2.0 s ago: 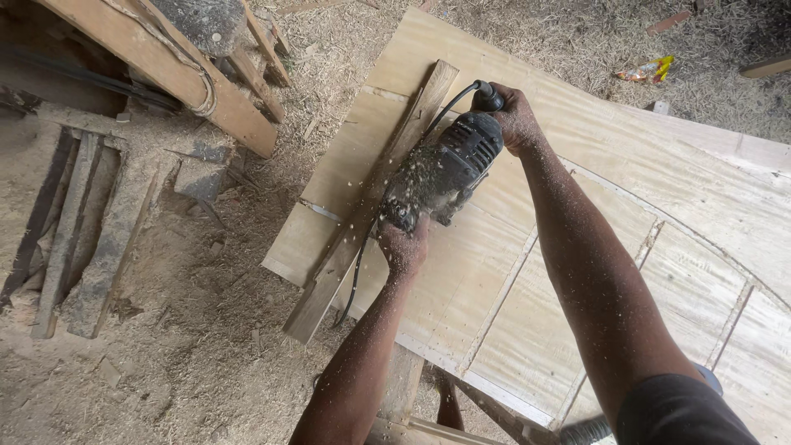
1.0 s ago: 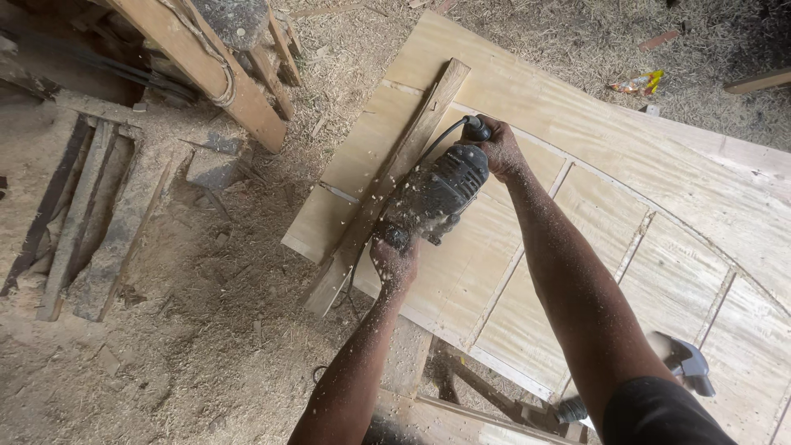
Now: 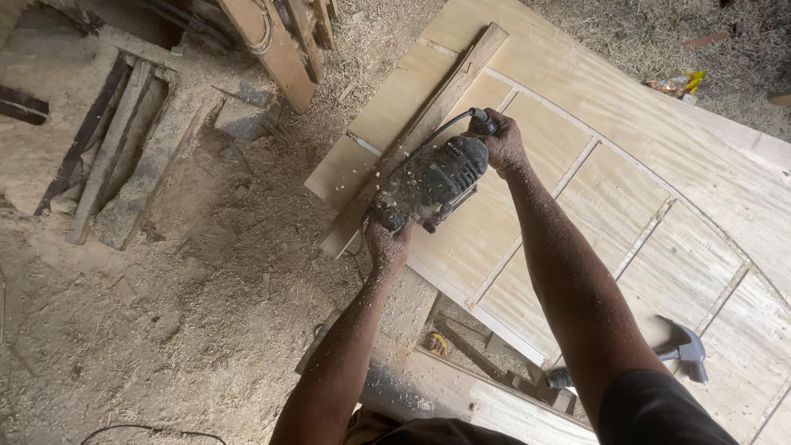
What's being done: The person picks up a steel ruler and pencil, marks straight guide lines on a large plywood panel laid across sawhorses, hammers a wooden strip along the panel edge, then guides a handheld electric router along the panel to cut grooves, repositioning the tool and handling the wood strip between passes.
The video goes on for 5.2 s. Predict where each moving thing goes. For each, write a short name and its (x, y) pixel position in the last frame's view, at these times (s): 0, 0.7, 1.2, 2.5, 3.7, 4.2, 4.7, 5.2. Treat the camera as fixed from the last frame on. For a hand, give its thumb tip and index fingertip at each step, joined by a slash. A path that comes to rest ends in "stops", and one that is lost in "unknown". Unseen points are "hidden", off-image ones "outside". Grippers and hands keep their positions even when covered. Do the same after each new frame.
green electric router: (434, 180) (415, 206) (404, 222) (385, 248) (493, 279) (531, 268) (479, 305) (372, 377)
left hand: (420, 206)/(393, 188) (402, 229)/(379, 214) (390, 246)/(357, 230) (366, 269)/(348, 267) (458, 282)/(469, 292) (493, 278)/(492, 282) (435, 299)/(437, 298) (333, 374)/(335, 358)
right hand: (448, 127)/(459, 117) (422, 153)/(431, 139) (408, 168)/(418, 156) (387, 195)/(392, 176) (520, 255)/(536, 264) (568, 244)/(580, 244) (509, 294)/(519, 308) (396, 350)/(408, 357)

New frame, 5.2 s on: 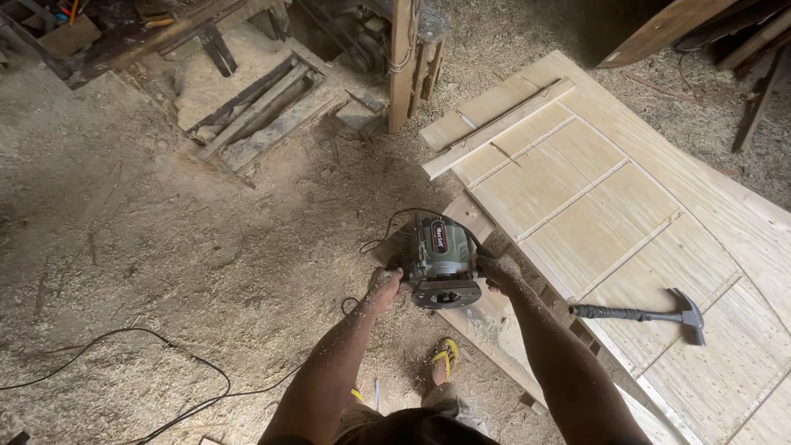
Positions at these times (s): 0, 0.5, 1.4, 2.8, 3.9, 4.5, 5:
long wooden strip: (498, 129) (498, 129) (498, 129) (498, 129) (514, 136) (515, 144) (515, 145)
left hand: (414, 253)/(408, 258) (393, 246)/(373, 245) (293, 220)/(286, 224) (397, 153)/(394, 159) (432, 161)/(441, 152) (449, 166)/(478, 174) (445, 178)/(477, 177)
right hand: (467, 245)/(470, 261) (462, 232)/(496, 232) (376, 202)/(404, 183) (440, 162)/(468, 190) (437, 178)/(435, 188) (435, 187)/(430, 200) (435, 191)/(434, 205)

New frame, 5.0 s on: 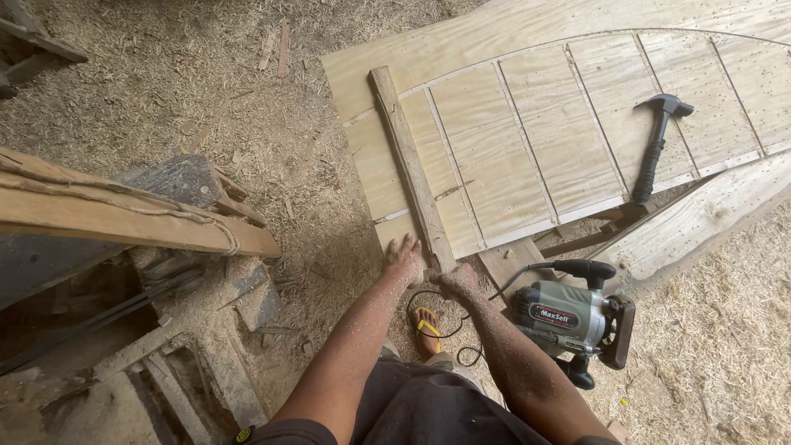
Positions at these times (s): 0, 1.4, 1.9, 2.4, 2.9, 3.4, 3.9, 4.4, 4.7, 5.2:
long wooden strip: (413, 172) (573, 178) (626, 169) (584, 175) (508, 191) (289, 343) (284, 375) (632, 254) (698, 294) (331, 312)
claw hammer with dark handle: (654, 148) (654, 148) (654, 148) (661, 154) (540, 214) (326, 382) (347, 444) (656, 337) (717, 363) (381, 391)
left hand: (414, 259)/(427, 224) (534, 265)/(529, 224) (582, 249)/(579, 213) (548, 238)/(537, 239) (496, 274)/(460, 249) (342, 401)/(314, 391) (351, 422)/(336, 421) (597, 360)/(572, 328) (620, 379)/(601, 351) (391, 390)/(348, 383)
right hand: (430, 277)/(446, 285) (541, 255)/(530, 247) (625, 196)/(671, 196) (623, 185)/(633, 192) (524, 224)/(522, 226) (315, 368)/(333, 366) (344, 420)/(352, 425) (624, 350)/(613, 332) (671, 376)/(671, 363) (391, 389)/(400, 382)

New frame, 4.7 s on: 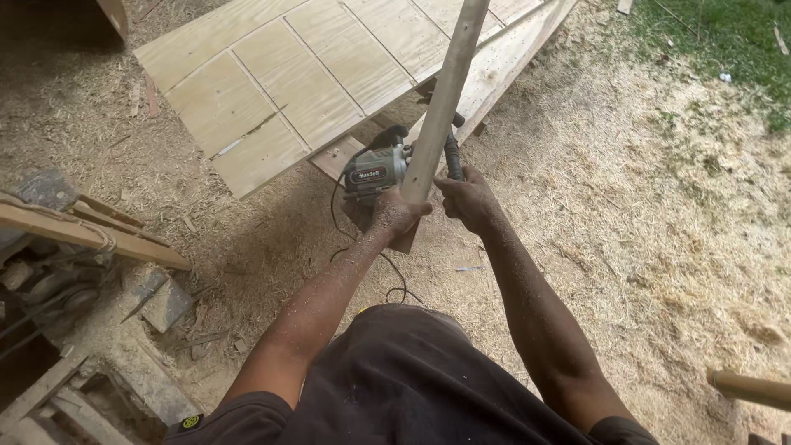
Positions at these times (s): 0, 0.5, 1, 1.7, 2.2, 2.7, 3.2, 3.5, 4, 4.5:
long wooden strip: (440, 114) (157, 241) outside outside outside outside outside outside outside outside
claw hammer with dark handle: (450, 146) (192, 261) outside outside outside outside outside outside outside outside
left hand: (428, 211)/(414, 200) (243, 294)/(208, 308) outside outside outside outside outside outside outside outside
right hand: (440, 179)/(449, 176) (216, 274)/(227, 268) outside outside outside outside outside outside outside outside

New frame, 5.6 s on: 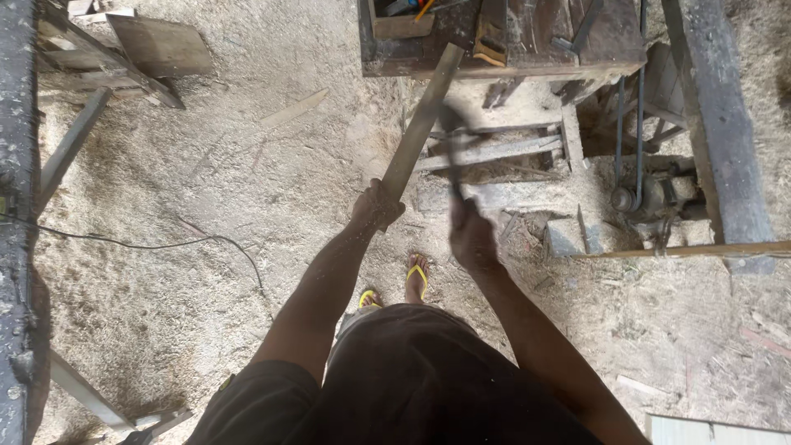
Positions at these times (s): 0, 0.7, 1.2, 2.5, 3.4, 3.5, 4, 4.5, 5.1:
long wooden strip: (418, 133) (414, 135) (418, 122) (453, 117) outside outside outside outside hidden
claw hammer with dark handle: (455, 179) (469, 166) (466, 102) (511, 131) (593, 37) (589, 31) (585, 24) (585, 24) hidden
left hand: (403, 201)/(378, 189) (388, 218)/(369, 204) (385, 209)/(367, 192) (395, 198)/(383, 182) (542, 80)/(537, 88) (539, 66)/(535, 78) (555, 57)/(547, 73) (620, 121)/(622, 137) (568, 367)/(556, 368)
right hand: (455, 198)/(458, 208) (470, 174)/(471, 192) (461, 96)/(470, 121) (508, 132)/(506, 154) (588, 52)/(595, 54) (582, 43)/(593, 39) (556, 32)/(567, 25) (636, 155)/(617, 172) (602, 381)/(585, 382)

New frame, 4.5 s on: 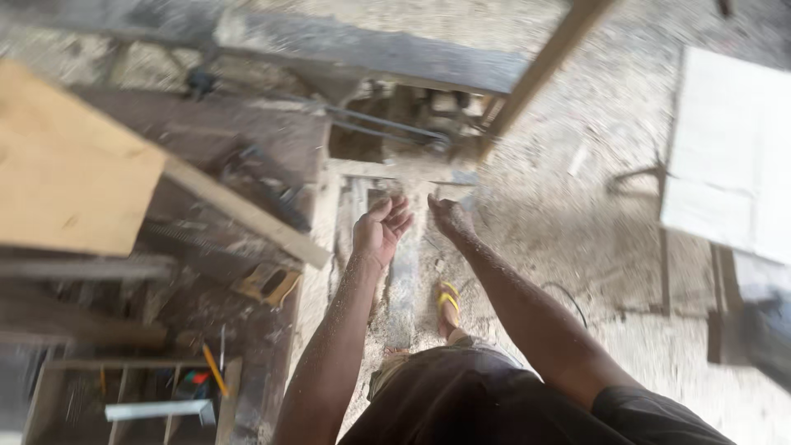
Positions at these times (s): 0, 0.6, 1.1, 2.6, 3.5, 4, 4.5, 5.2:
green electric router: (764, 331) (764, 331) (764, 331) (732, 358) (693, 361) (666, 408) outside outside
left hand: (387, 196)/(400, 193) (607, 298)/(603, 303) (733, 355)/(720, 357) (781, 340)/(779, 332) (716, 326)/(695, 329) (687, 374)/(663, 369) outside/(617, 443) outside
right hand: (421, 186)/(425, 195) (633, 284)/(625, 291) (777, 368)/(772, 378) (725, 391)/(725, 398) (745, 392)/(760, 397) outside outside outside

